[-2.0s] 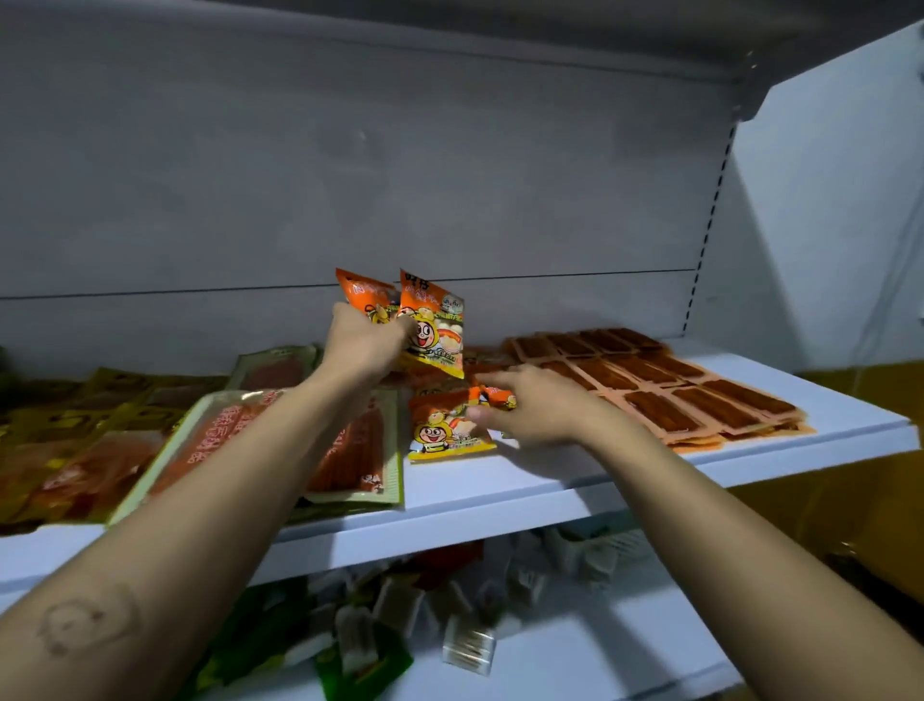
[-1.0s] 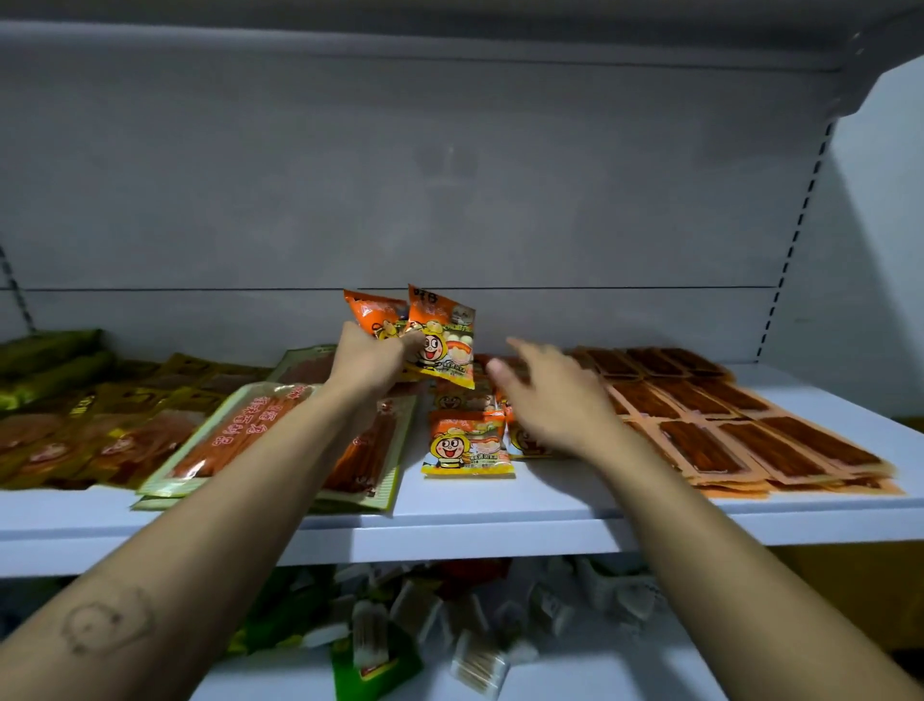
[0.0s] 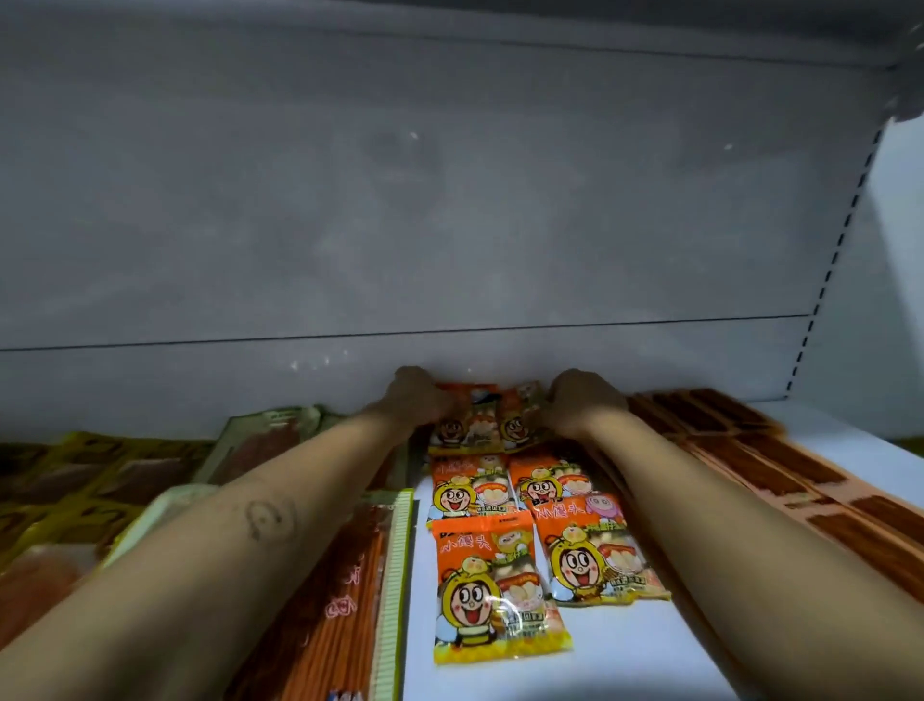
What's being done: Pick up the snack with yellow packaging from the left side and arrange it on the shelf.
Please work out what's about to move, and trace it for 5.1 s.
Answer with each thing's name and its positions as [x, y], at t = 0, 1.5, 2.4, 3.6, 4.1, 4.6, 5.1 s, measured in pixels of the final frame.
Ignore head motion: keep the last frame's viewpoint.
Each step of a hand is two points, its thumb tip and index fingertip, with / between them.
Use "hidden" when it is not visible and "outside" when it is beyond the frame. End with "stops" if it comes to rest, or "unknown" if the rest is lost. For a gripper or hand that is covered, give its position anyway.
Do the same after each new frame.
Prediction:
orange cartoon snack bag: [494, 585] [469, 541] [468, 484] [487, 487] [488, 488] [495, 487] [456, 524]
orange cartoon snack bag: [595, 549] [595, 552] [561, 494] [534, 438] [540, 482] [540, 485] [531, 535]
left hand: [471, 406]/[425, 396] [480, 458]/[481, 469] [496, 435]/[491, 413] [487, 485]/[469, 473] [490, 484]/[481, 463] [495, 491]/[487, 445] [329, 476]/[303, 389]
right hand: [527, 416]/[549, 409] [570, 513]/[562, 498] [537, 445]/[527, 414] [536, 463]/[513, 419] [528, 483]/[505, 451] [536, 493]/[507, 444] [324, 464]/[358, 370]

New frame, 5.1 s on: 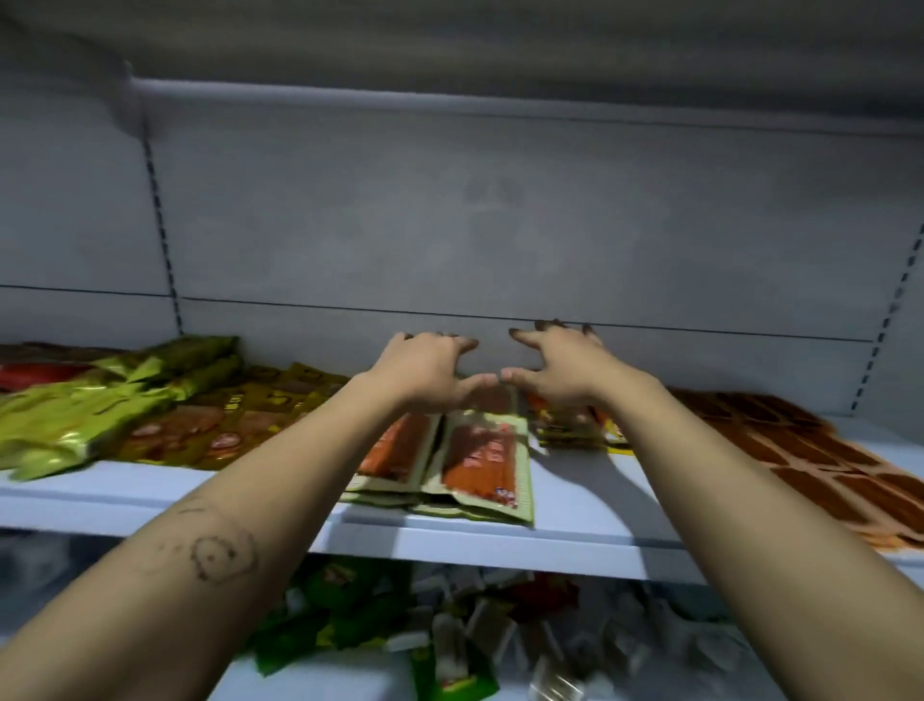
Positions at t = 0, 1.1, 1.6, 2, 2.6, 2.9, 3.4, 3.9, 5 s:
left hand: [500, 375]/[477, 333] outside outside outside outside outside outside outside outside
right hand: [495, 370]/[509, 326] outside outside outside outside outside outside outside outside

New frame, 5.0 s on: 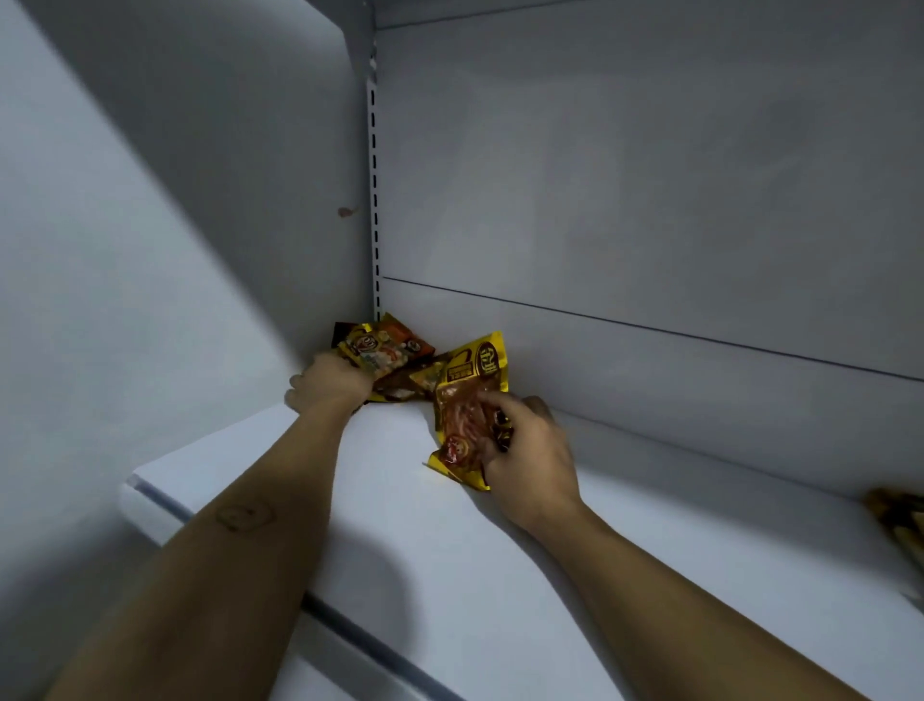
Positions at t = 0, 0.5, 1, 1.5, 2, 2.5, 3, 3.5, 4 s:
yellow snack packet with clear window: [469, 412] [516, 347] [505, 347] [564, 310] [675, 352] outside hidden hidden hidden
yellow snack packet with clear window: hidden [435, 402] [422, 343] [452, 344] [508, 310] outside hidden hidden hidden
yellow snack packet with clear window: hidden hidden [451, 375] [495, 425] [539, 465] [539, 465] [539, 465] hidden hidden
orange cartoon snack bag: [384, 345] [480, 385] [645, 547] [645, 547] [645, 547] [645, 547] [645, 547] hidden hidden
left hand: [359, 376]/[337, 372] [443, 422]/[444, 372] [418, 345]/[386, 315] [455, 360]/[456, 327] [478, 307]/[491, 313] [922, 255]/outside unknown
right hand: [487, 436]/[475, 386] [526, 396]/[517, 346] [522, 389]/[518, 337] [571, 337]/[576, 302] [694, 369]/[713, 331] outside unknown

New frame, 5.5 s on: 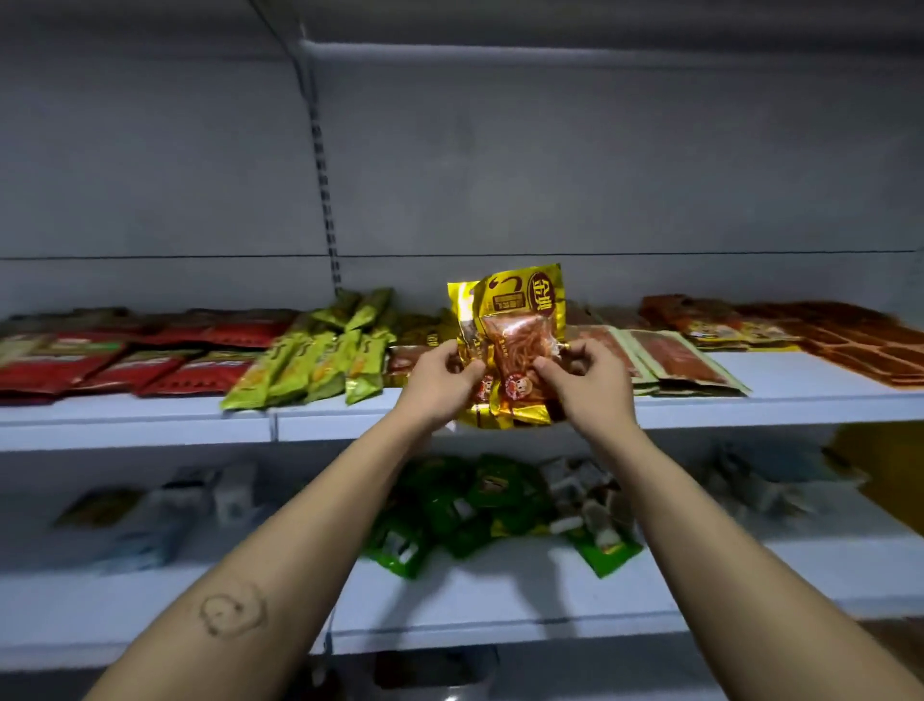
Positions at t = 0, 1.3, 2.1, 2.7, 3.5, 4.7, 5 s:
yellow snack packet with clear window: [520, 343] [484, 281] [461, 310] [458, 310] [459, 291] [406, 309] hidden
yellow snack packet with clear window: [471, 344] [415, 274] [428, 303] [426, 308] [422, 310] hidden hidden
left hand: [482, 357]/[488, 355] [401, 269]/[397, 264] [427, 319]/[429, 313] [421, 325]/[431, 316] [437, 335]/[425, 311] [338, 292]/[323, 273] [104, 307]/[80, 277]
right hand: [533, 360]/[548, 362] [487, 283]/[501, 288] [453, 322]/[458, 312] [450, 322]/[460, 314] [449, 316]/[453, 292] [346, 289]/[352, 246] [127, 308]/[140, 253]

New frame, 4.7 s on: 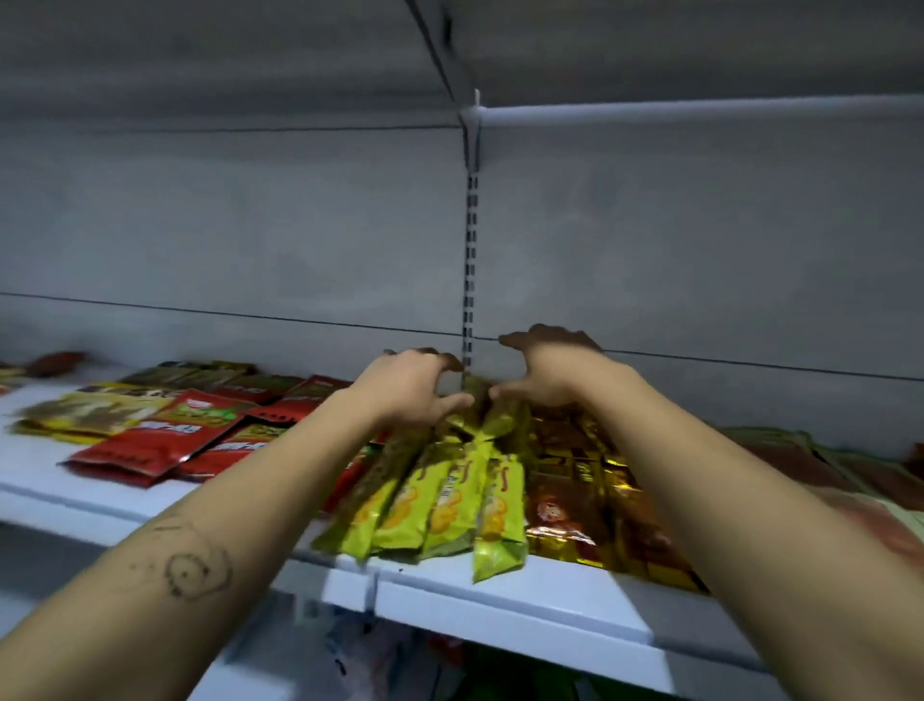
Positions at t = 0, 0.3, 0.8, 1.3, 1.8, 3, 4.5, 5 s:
left hand: [475, 398]/[458, 367] [216, 395]/[205, 353] outside outside outside outside outside outside
right hand: [487, 396]/[498, 337] [238, 400]/[268, 331] outside outside outside outside outside outside

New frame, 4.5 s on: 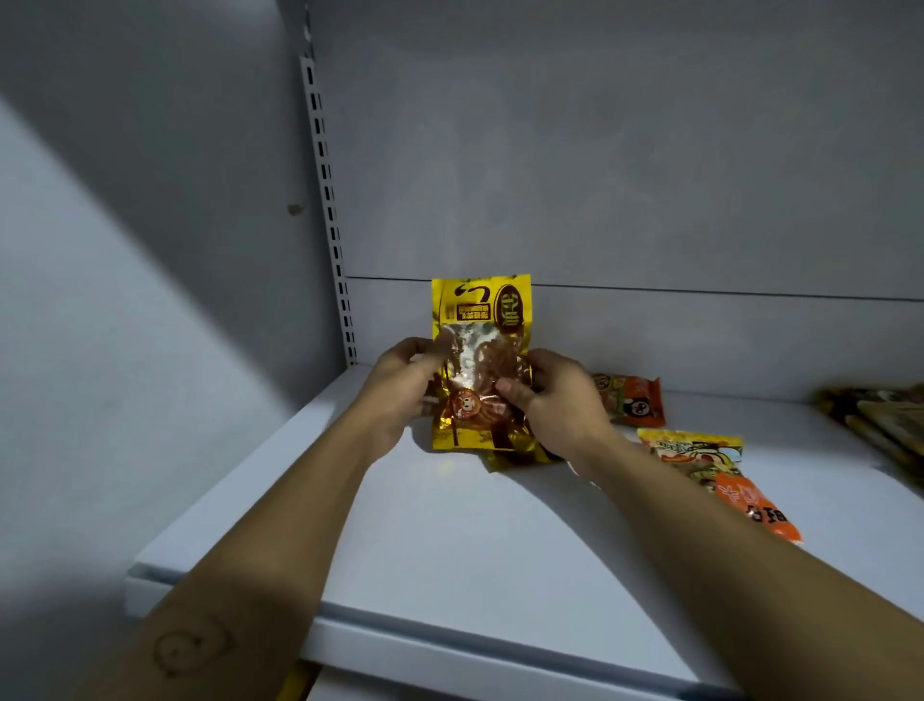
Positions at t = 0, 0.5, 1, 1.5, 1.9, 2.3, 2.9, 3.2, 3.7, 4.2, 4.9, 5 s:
yellow snack packet with clear window: [517, 455] [504, 417] [501, 417] [640, 324] outside hidden hidden hidden hidden hidden outside outside
yellow snack packet with clear window: [481, 363] [444, 393] [458, 365] [531, 298] outside hidden hidden hidden hidden outside outside outside
left hand: [458, 335]/[454, 356] [454, 395]/[448, 398] [460, 362]/[463, 351] [531, 290]/[525, 288] outside unknown
right hand: [498, 378]/[501, 369] [501, 418]/[508, 406] [508, 393]/[511, 348] [658, 295]/[645, 274] outside unknown

